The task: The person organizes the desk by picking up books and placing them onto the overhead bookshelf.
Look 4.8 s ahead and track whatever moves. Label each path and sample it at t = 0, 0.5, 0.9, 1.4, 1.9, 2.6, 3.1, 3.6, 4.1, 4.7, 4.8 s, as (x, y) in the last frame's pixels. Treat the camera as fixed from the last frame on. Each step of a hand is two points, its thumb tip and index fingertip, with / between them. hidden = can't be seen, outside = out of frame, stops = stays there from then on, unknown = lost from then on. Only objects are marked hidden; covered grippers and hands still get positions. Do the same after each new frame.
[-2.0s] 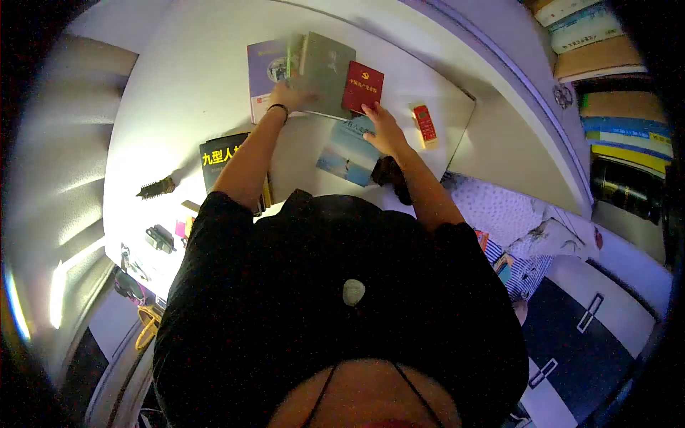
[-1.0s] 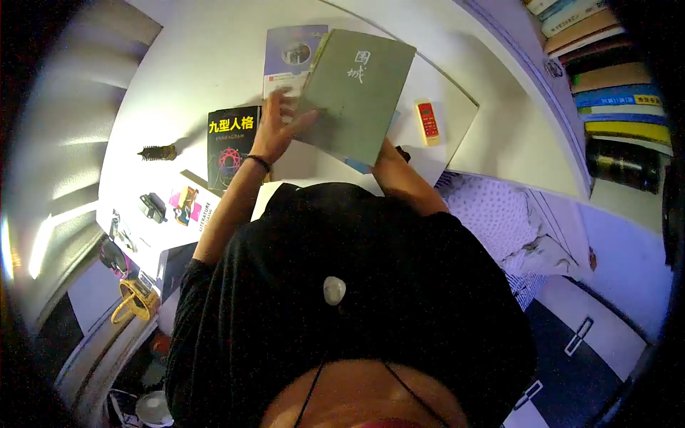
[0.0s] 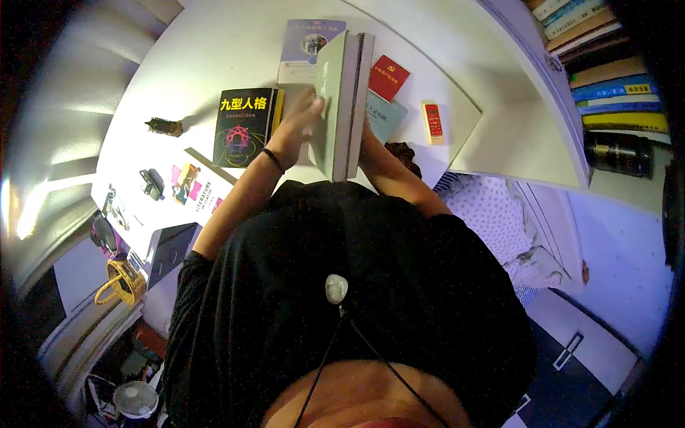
grey-green hardcover book: (340, 105) (336, 125) (328, 120) (312, 119) (318, 115) (333, 111) (352, 113) (294, 121) (217, 152) (213, 139) (210, 126)
colorful illustrated book: hidden hidden hidden (373, 110) (389, 114) (397, 112) (398, 110) (377, 108) (373, 108) (329, 129) (329, 126)
left hand: (320, 100)/(316, 92) (323, 119)/(319, 113) (331, 144)/(306, 113) (270, 124)/(270, 94) (259, 110)/(261, 93) (276, 108)/(279, 85) (310, 121)/(302, 98) (266, 149)/(269, 135) (227, 208)/(211, 185) (208, 182)/(205, 170) (212, 174)/(208, 155)
right hand: (344, 92)/(326, 93) (340, 108)/(316, 115) (327, 115)/(308, 117) (355, 168)/(349, 149) (375, 179)/(365, 157) (380, 180)/(374, 147) (389, 167)/(376, 147) (377, 97)/(353, 91) (357, 84)/(331, 85) (362, 116)/(359, 120) (369, 108)/(369, 101)

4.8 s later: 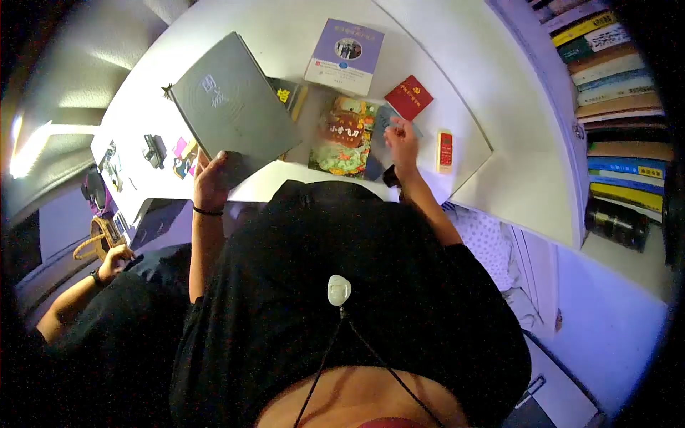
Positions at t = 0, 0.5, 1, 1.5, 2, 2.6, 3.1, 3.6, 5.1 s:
lavender book with oval picture: (345, 57) (345, 57) (345, 57) (345, 57) (345, 57) (348, 49) (339, 46) (239, 2) hidden
right hand: (390, 126)/(391, 119) (560, 68)/(563, 59) (550, 65)/(554, 55) (541, 59)/(548, 48) (544, 62)/(544, 57) (541, 58)/(541, 55) (542, 59)/(542, 56) (551, 59)/(542, 55) (549, 65)/(546, 56)

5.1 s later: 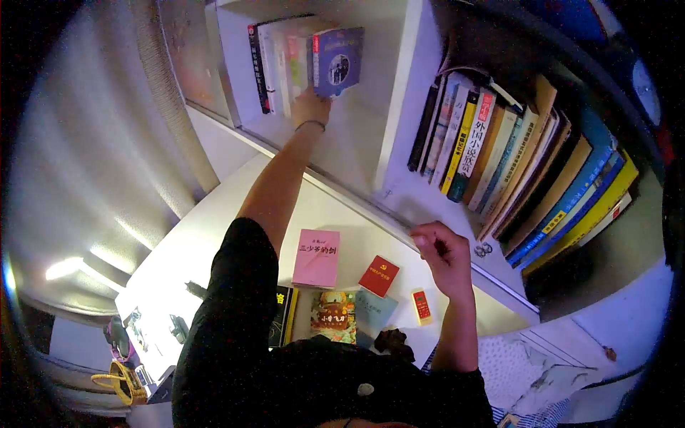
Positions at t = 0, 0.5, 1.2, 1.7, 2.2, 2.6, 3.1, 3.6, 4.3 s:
lavender book with oval picture: (337, 64) (332, 69) hidden hidden hidden (355, 131) (355, 131) (355, 131) (363, 119)
pink book: (317, 258) (317, 258) (317, 258) (314, 256) (287, 243) (220, 239) (299, 268) (398, 327) (399, 313)
left hand: (331, 97)/(317, 87) (319, 100)/(305, 99) (268, 221)/(262, 216) (309, 268)/(294, 260) (270, 256)/(276, 255) (221, 261)/(225, 253) (278, 306)/(273, 270) (339, 160)/(344, 125) (350, 143)/(361, 134)
right hand: (417, 240)/(415, 233) (414, 241)/(414, 235) (413, 235)/(410, 230) (414, 237)/(416, 229) (415, 236)/(416, 229) (411, 238)/(410, 233) (339, 298)/(356, 246) (405, 323)/(391, 316) (409, 328)/(408, 302)

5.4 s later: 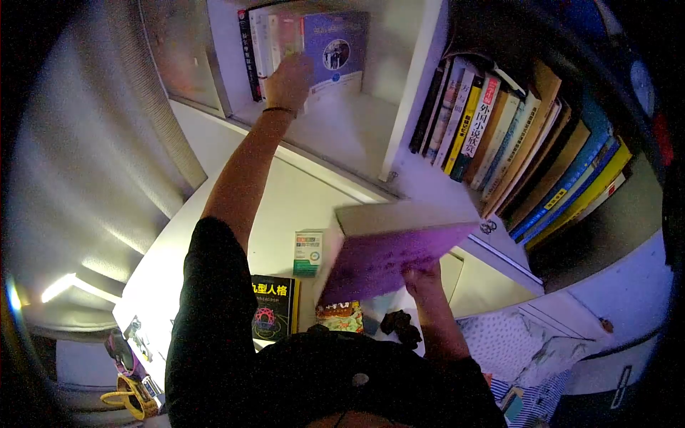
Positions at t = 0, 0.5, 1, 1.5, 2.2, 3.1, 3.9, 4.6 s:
lavender book with oval picture: (334, 58) (311, 42) (311, 42) (311, 42) hidden hidden hidden hidden
pink book: (391, 251) (306, 108) (355, 60) (344, 63) hidden hidden hidden hidden
small green and white box: (308, 254) (308, 254) (308, 254) (308, 254) (308, 254) (308, 249) (243, 247) (236, 255)
black book with yellow title: (271, 307) (271, 307) (271, 307) (271, 307) (271, 307) (271, 307) (271, 307) (253, 305)
left hand: (309, 69)/(308, 58) (268, 151)/(278, 114) (336, 77)/(323, 70) (332, 86)/(311, 91) (242, 146)/(246, 146) (318, 259)/(297, 247) (236, 249)/(233, 250) (239, 299)/(236, 295)
right hand: (400, 275)/(408, 236) (337, 107)/(339, 90) (389, 204)/(391, 185) (389, 206)/(385, 193) (389, 204)/(384, 192) (386, 197)/(393, 164) (391, 193)/(392, 164) (388, 206)/(390, 175)

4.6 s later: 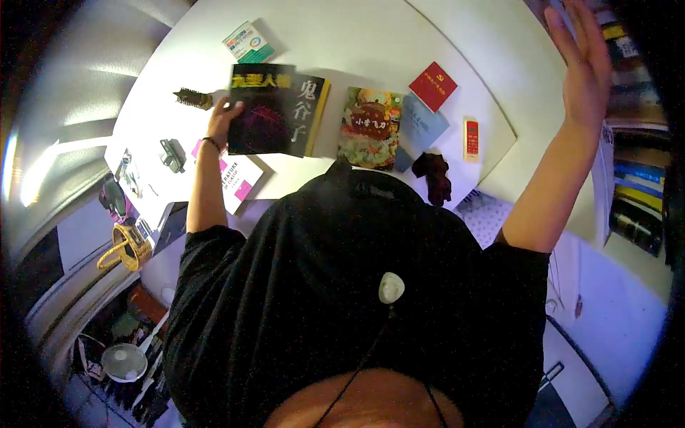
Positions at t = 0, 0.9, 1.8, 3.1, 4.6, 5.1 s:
black book with yellow title: (261, 109) (284, 111) (305, 116) (382, 130) (369, 157) (369, 157)
yellow book: (320, 118) (320, 118) hidden (302, 115) (372, 98) (328, 149)
left hand: (243, 102)/(240, 98) (269, 100)/(263, 93) (289, 123)/(274, 111) (281, 128)/(280, 120) (265, 110)/(260, 102) (283, 146)/(273, 134)
right hand: (551, 17)/outside (399, 137)/(406, 128) (316, 140)/(313, 132) (397, 137)/(396, 127) (394, 118)/(395, 106) (345, 157)/(349, 141)

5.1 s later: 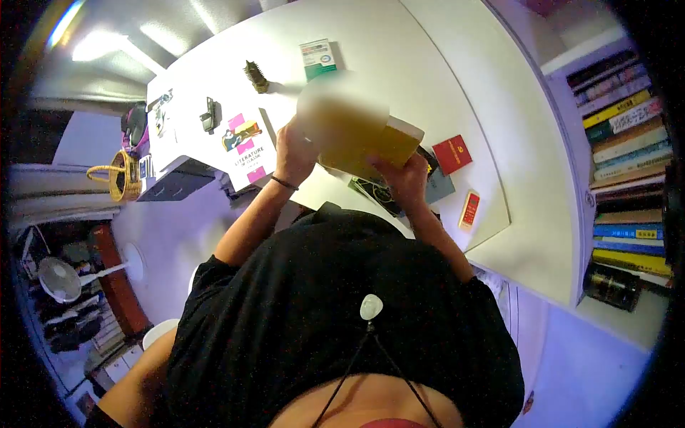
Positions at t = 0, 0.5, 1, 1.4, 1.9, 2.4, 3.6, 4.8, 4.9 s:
yellow book: (366, 144) (289, 141) (246, 185) (247, 214) (242, 223) (230, 228) (220, 224) (188, 186) (188, 186)
left hand: (331, 129)/(328, 116) (247, 139)/(235, 122) (212, 195)/(207, 193) (217, 238)/(214, 238) (201, 240)/(196, 238) (173, 232)/(160, 237) (182, 236)/(176, 235) (268, 186)/(268, 184) (287, 176)/(285, 173)
right hand: (374, 158)/(381, 150) (311, 162)/(320, 147) (281, 181)/(275, 170) (274, 210)/(263, 196) (268, 213)/(265, 203) (251, 216)/(248, 206) (237, 212)/(231, 199) (369, 171)/(376, 178) (381, 173)/(383, 180)

